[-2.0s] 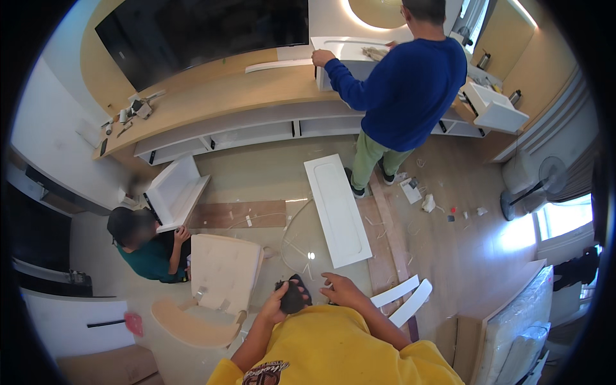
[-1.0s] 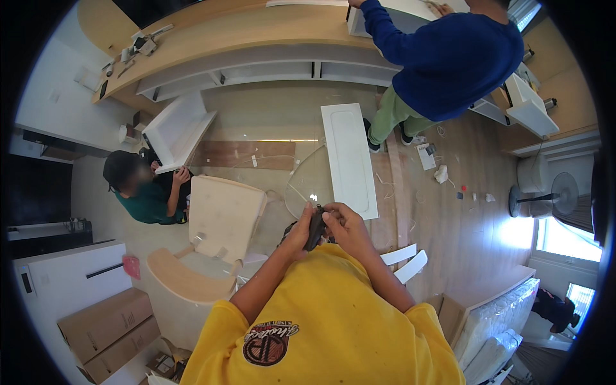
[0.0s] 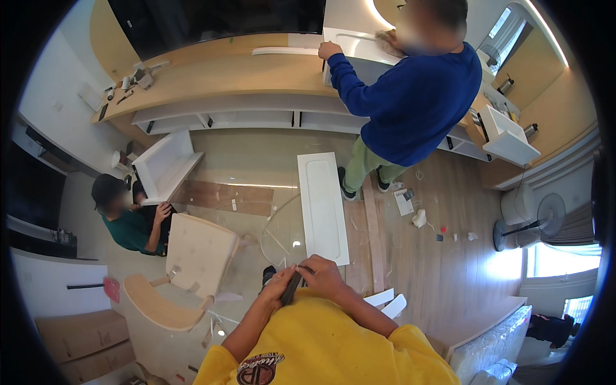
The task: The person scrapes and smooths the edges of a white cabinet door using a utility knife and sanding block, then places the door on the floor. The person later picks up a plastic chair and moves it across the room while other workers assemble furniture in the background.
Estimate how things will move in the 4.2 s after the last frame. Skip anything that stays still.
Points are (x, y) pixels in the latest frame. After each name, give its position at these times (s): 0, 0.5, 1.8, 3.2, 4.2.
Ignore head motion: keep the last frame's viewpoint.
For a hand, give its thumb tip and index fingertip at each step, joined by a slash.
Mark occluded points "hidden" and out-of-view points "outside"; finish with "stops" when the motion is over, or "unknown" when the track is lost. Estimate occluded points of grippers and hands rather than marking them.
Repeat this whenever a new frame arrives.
dark sanding block: (291, 287) (287, 270) (258, 303) (213, 339) (259, 383)
left hand: (293, 264)/(300, 274) (282, 247)/(292, 258) (249, 288)/(258, 290) (208, 327)/(214, 321) (261, 380)/(258, 374)
right hand: (299, 270)/(301, 267) (285, 299)/(291, 296) (336, 291)/(338, 287) (216, 346)/(215, 335) (265, 376)/(265, 373)

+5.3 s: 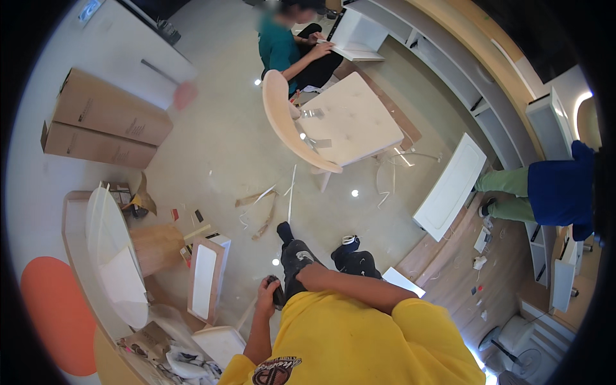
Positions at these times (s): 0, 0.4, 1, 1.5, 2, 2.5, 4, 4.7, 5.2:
dark sanding block: (276, 292) (260, 253) (257, 255) (301, 269) (302, 297) (266, 286) hidden hidden hidden
left hand: (278, 281)/(277, 278) (262, 238)/(273, 243) (260, 236)/(269, 247) (297, 245)/(305, 254) (315, 294)/(318, 286) (277, 284)/(276, 273) (285, 251)/(283, 245) (289, 142)/(289, 139) (289, 152)/(288, 146)
right hand: (302, 284)/(301, 280) (263, 237)/(264, 237) (282, 240)/(285, 238) (298, 290)/(308, 278) (321, 285)/(320, 284) (288, 306)/(292, 300) (325, 332)/(322, 331) (346, 301)/(344, 301) (361, 273)/(358, 274)

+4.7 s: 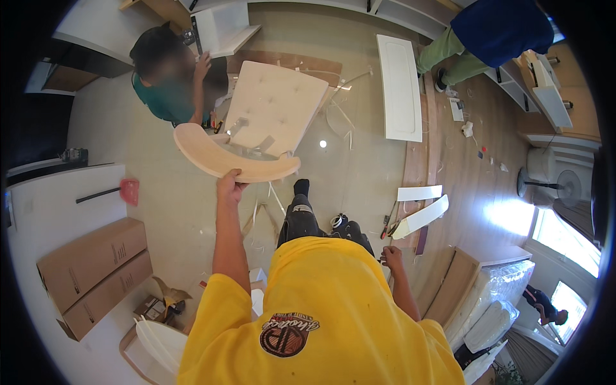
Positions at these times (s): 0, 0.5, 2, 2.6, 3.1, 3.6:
beige chair with curved backrest and tufted seat: (262, 123) (260, 124) (263, 131) (276, 144) (286, 211) (252, 265)
left hand: (238, 169)/(236, 166) (245, 179)/(240, 173) (235, 188)/(235, 199) (240, 211)/(244, 215) (291, 328)/(294, 324) (282, 371)/(284, 367)
right hand: (384, 249)/(383, 250) (378, 221)/(377, 223) (294, 67)/(299, 61) (294, 70)/(298, 78) (286, 98)/(286, 112) (213, 164)/(223, 172)

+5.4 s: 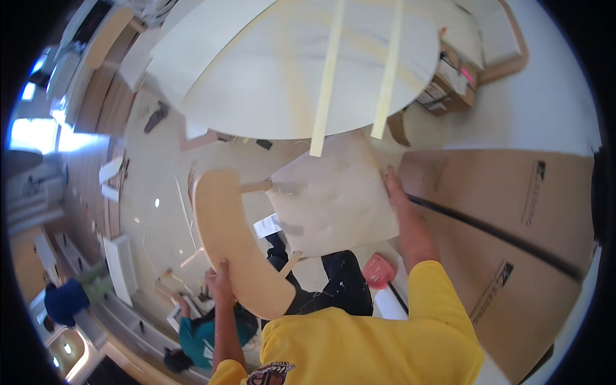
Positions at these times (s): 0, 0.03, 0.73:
beige chair with curved backrest and tufted seat: (303, 207) (305, 206) (350, 180)
left hand: (222, 256)/(225, 255) (230, 259)/(233, 258) (362, 225)/(346, 218)
right hand: (389, 170)/(380, 178) (390, 164)/(382, 173) (390, 217)/(386, 207)

